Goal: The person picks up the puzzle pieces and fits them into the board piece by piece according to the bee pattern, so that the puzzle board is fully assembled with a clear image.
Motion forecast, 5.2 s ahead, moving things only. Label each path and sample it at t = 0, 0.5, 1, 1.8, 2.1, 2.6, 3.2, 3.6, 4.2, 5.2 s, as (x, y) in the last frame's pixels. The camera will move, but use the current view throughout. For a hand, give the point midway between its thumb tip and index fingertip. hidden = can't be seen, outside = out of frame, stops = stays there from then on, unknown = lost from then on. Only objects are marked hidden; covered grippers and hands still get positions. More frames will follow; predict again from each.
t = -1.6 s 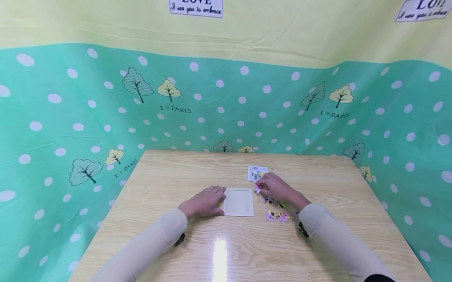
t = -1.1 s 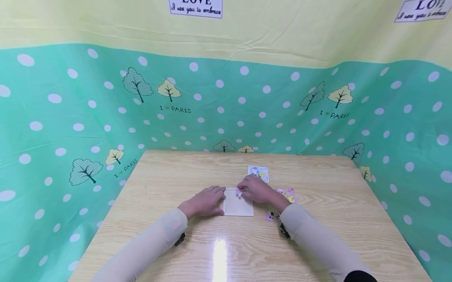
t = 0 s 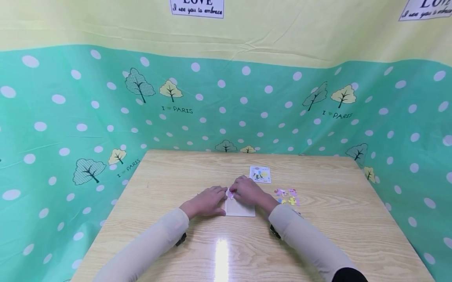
pink puzzle piece with pale markings: (281, 193) (281, 193) hidden hidden hidden (279, 192) (279, 191) (273, 190) (257, 193) (238, 194)
right hand: (228, 194) (228, 194) (239, 187) (261, 187) (268, 188) (277, 194) (277, 194) (272, 192) (255, 194) (237, 196)

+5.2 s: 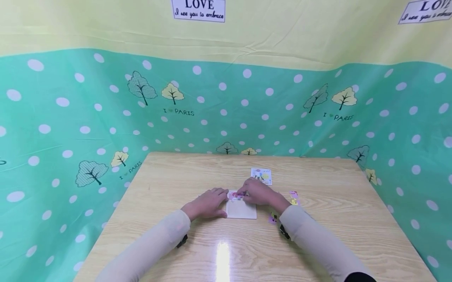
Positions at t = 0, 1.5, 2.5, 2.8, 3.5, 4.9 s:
pink corner puzzle piece: (294, 194) (294, 194) hidden hidden (294, 194) (273, 192)
right hand: (238, 198) (242, 194) (275, 192) (283, 191) (290, 195) (270, 193)

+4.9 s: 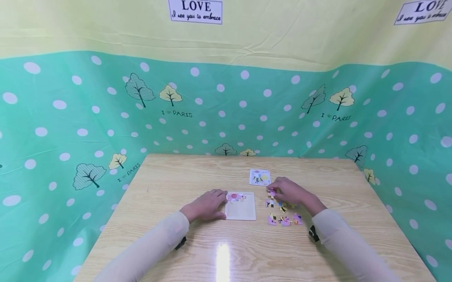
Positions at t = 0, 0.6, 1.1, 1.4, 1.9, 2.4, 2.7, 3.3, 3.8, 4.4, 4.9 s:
pink corner puzzle piece: (272, 193) (258, 194) (250, 197) stops
right hand: (269, 194) (254, 196) (246, 198) (244, 198) (242, 199) (244, 201) (246, 200) (259, 201) (266, 205) (266, 205) (260, 204)

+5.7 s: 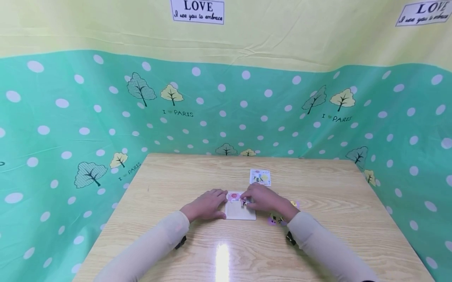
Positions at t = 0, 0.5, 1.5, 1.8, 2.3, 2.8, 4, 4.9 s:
puzzle piece with bee tail: (245, 203) (236, 204) stops
right hand: (242, 204) (232, 205) (229, 207) (229, 207) (228, 206) (228, 207) (255, 198) (279, 205)

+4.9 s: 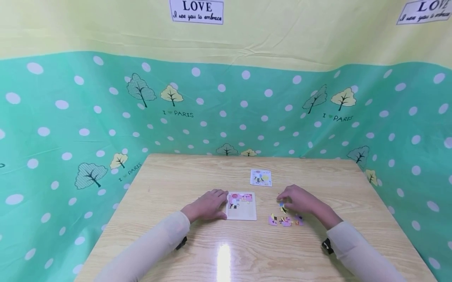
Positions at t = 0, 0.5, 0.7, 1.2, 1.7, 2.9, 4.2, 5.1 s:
puzzle piece with bee stripes and blue wing: (282, 207) (283, 207) (283, 207) (279, 203) (267, 203) (241, 206) stops
right hand: (279, 205) (281, 209) (281, 209) (278, 205) (266, 204) (239, 206) (239, 208) (261, 199)

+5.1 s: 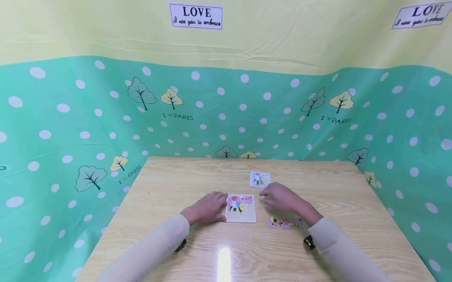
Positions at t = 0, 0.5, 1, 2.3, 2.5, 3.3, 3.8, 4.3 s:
yellow and pink puzzle piece: hidden hidden (293, 207) (288, 204) (285, 204) (263, 205) (251, 205) (245, 207)
right hand: (260, 201) (275, 200) (287, 204) (287, 207) (283, 207) (261, 207) (248, 207) (244, 209)

